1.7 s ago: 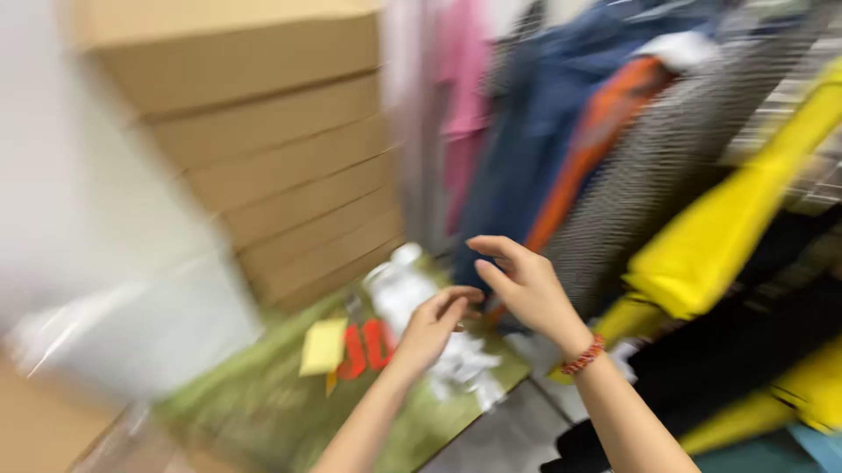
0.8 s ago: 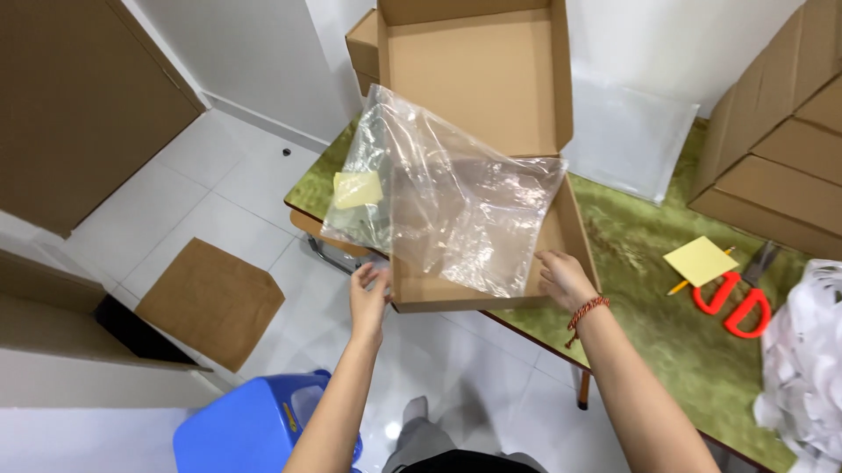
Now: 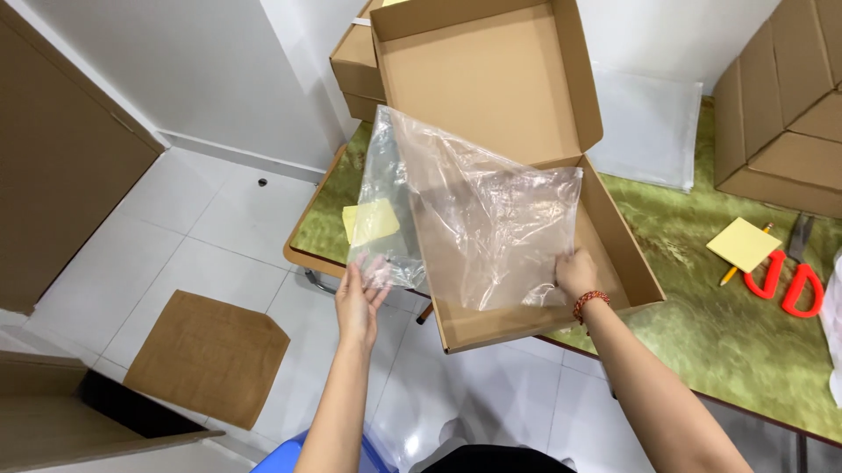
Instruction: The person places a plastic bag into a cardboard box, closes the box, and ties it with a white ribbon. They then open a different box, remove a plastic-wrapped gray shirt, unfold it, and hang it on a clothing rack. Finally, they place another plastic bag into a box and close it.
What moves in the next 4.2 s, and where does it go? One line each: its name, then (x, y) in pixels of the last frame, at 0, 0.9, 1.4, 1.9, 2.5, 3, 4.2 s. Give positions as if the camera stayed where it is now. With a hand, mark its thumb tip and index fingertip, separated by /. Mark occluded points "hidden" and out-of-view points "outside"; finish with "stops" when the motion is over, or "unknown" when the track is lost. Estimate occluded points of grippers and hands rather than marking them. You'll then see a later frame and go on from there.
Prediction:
clear plastic zip bag: (463, 217) (525, 318) (521, 306) (528, 291) (605, 319) outside (750, 381)
left hand: (352, 259)/(359, 253) (390, 258)/(382, 255) (413, 235)/(406, 240) (397, 235)/(402, 240) (741, 240)/(743, 240) outside (741, 154)/(719, 169)
right hand: (557, 255)/(566, 257) (663, 336)/(696, 312) (655, 249)/(665, 243) (649, 193)/(642, 203) (760, 262)/(771, 241) outside outside

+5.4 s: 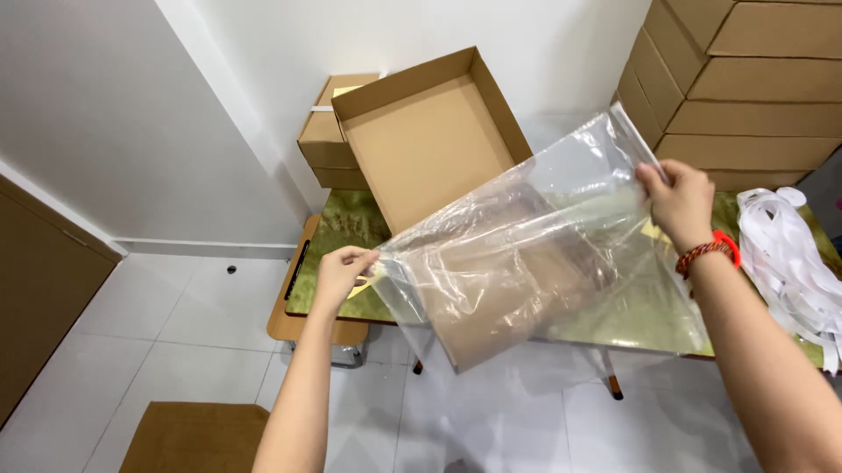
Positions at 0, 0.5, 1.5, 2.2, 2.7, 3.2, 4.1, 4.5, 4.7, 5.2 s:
clear plastic zip bag: (533, 256) (498, 280) (656, 247) (680, 31) (560, 121) (548, 131) (549, 125) (542, 133) stops
plain empty cardboard box: (467, 210) (467, 210) (467, 210) (467, 210) (467, 210) (467, 210) (467, 210) (467, 193) (468, 203) (500, 229)
left hand: (379, 254)/(378, 258) (382, 261)/(384, 258) (512, 259)/(516, 246) (539, 90)/(545, 81) (508, 90)/(499, 85) (560, 164)/(540, 155) (586, 137)/(583, 138) (419, 282)/(401, 284) (409, 292)/(395, 299) (362, 244)/(357, 229)
right hand: (638, 164)/(639, 184) (618, 222)/(611, 239) (773, 243)/(755, 225) (791, 28)/outside (614, 137)/(606, 114) (604, 152)/(603, 136) (548, 157)/(550, 151) (485, 106)/(481, 121) (499, 108)/(491, 119) (568, 139)/(576, 117)

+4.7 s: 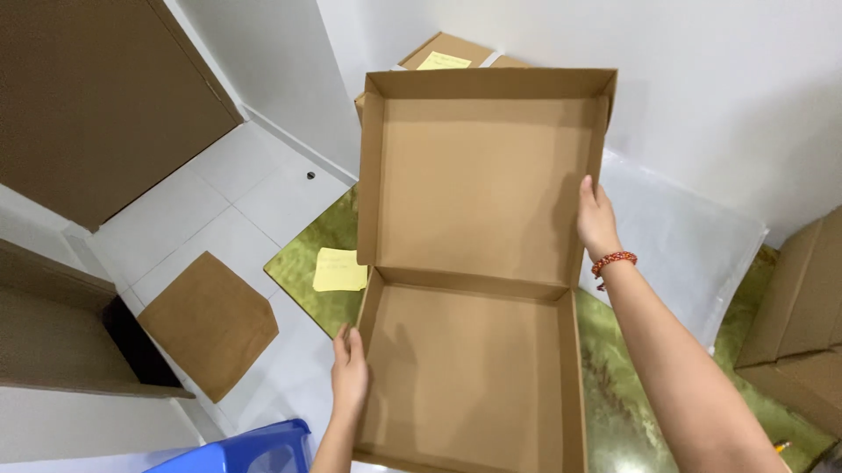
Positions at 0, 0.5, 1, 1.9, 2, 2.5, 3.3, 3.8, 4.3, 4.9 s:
plain empty cardboard box: (474, 276) (471, 336) (429, 441) (464, 401) (478, 385) (510, 275) (502, 253) (503, 260) (538, 263) hidden
left hand: (353, 334)/(347, 325) (244, 301)/(280, 266) (216, 382)/(283, 358) (254, 392)/(311, 348) (252, 340)/(316, 306) (314, 190)/(352, 185) (358, 152)/(391, 163) (383, 246)/(368, 209) (355, 271)/(333, 213) unknown
right hand: (588, 176)/(580, 180) (611, 308)/(653, 278) outside outside (635, 461)/(621, 453) (707, 288)/(684, 268) (737, 244)/(702, 212) (654, 289)/(686, 285) outside unknown

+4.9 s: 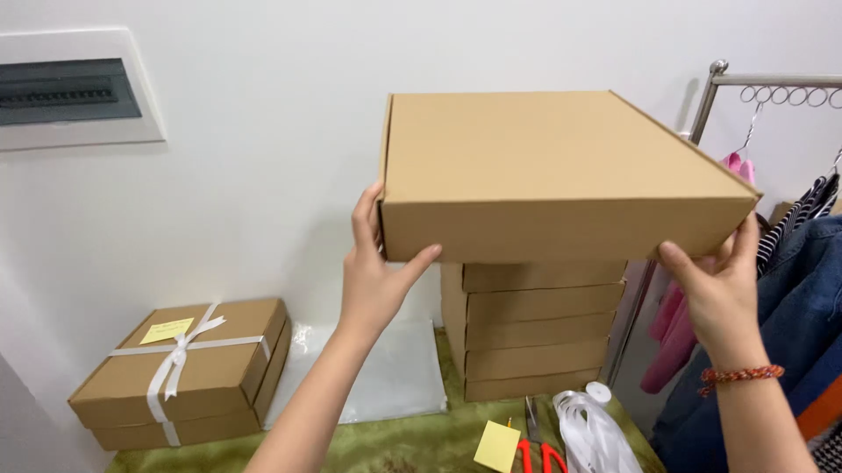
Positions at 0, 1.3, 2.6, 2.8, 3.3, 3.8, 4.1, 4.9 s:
plain empty cardboard box: (553, 177) (511, 158) hidden hidden hidden hidden hidden hidden
cardboard gift box: (184, 361) (184, 361) (192, 346) (184, 342) (205, 343) (319, 436) outside outside
left hand: (434, 250)/(378, 185) (420, 263)/(386, 237) (75, 462)/(100, 456) (86, 461)/(109, 454) (42, 452)/(63, 442) (215, 463)/(222, 454) outside outside
right hand: (667, 248)/(727, 193) (532, 231)/(552, 200) (241, 353)/(256, 388) (228, 338)/(246, 375) (266, 362)/(265, 378) (412, 455)/(404, 464) outside (320, 470)/(314, 445)

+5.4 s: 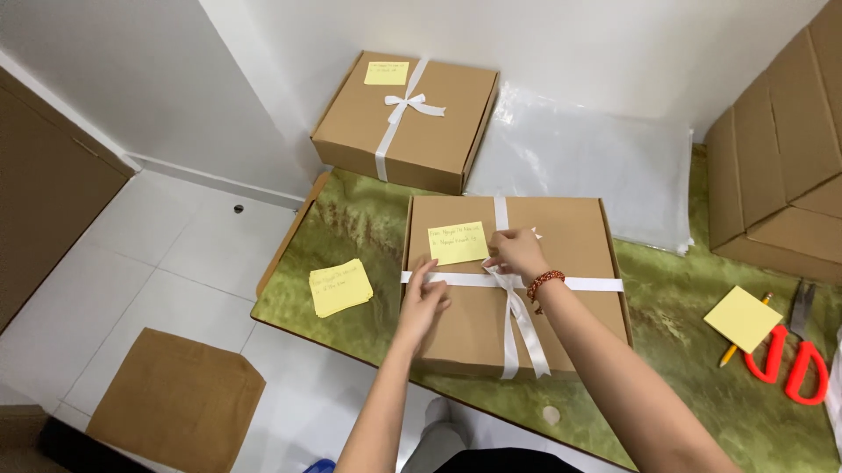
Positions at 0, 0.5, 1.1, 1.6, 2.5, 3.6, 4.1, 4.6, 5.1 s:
yellow handwritten sticky note: (458, 243) (460, 242) (459, 243) (478, 292) (420, 317) (335, 301) (335, 294) stops
left hand: (446, 283)/(439, 259) (442, 282)/(439, 261) (440, 273)/(425, 257) (442, 273)/(436, 268) (386, 308)/(380, 303) (318, 294)/(316, 293) (315, 291)/(313, 289) (316, 290)/(306, 279) (310, 289)/(306, 280)
right hand: (491, 242)/(490, 238) (487, 241)/(493, 250) (485, 237)/(487, 237) (507, 282)/(505, 278) (443, 287)/(444, 267) (362, 286)/(369, 284) (362, 278)/(369, 277) (359, 282)/(370, 275) (364, 275)/(364, 266)

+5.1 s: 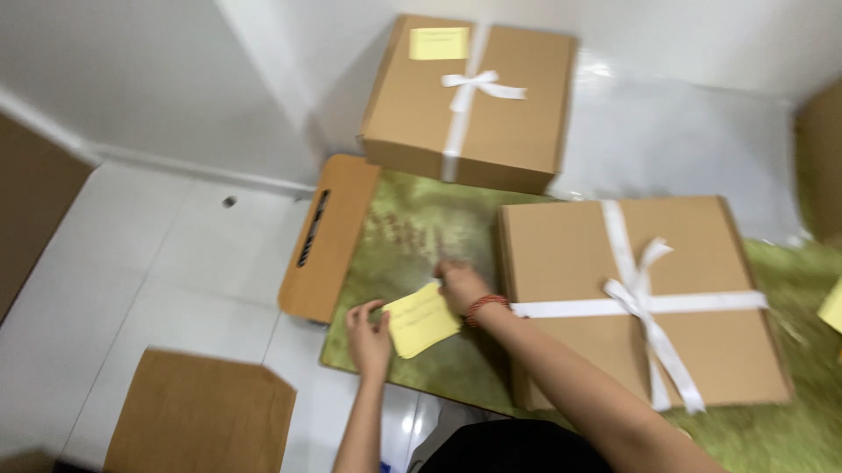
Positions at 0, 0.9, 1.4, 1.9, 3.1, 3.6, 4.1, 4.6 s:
cardboard gift box: (638, 305) (638, 305) (638, 305) (638, 305) (623, 293) (621, 289) (619, 291) (641, 290)
white ribbon: (637, 304) (635, 296) (630, 297) (638, 304) (656, 297) stops
left hand: (387, 315)/(381, 305) (653, 341)/(670, 327) (666, 356)/(671, 332) (612, 326)/(598, 328) (553, 321)/(503, 297) (553, 337)/(509, 338) (561, 345)/(520, 345) (569, 348)/(545, 354)
right hand: (441, 290)/(439, 278) (649, 257)/(641, 231) (637, 259)/(641, 251) (725, 223)/(721, 221) (713, 237)/(733, 210) (757, 230)/(799, 209) (767, 235)/(820, 212) (799, 302)/(763, 290)

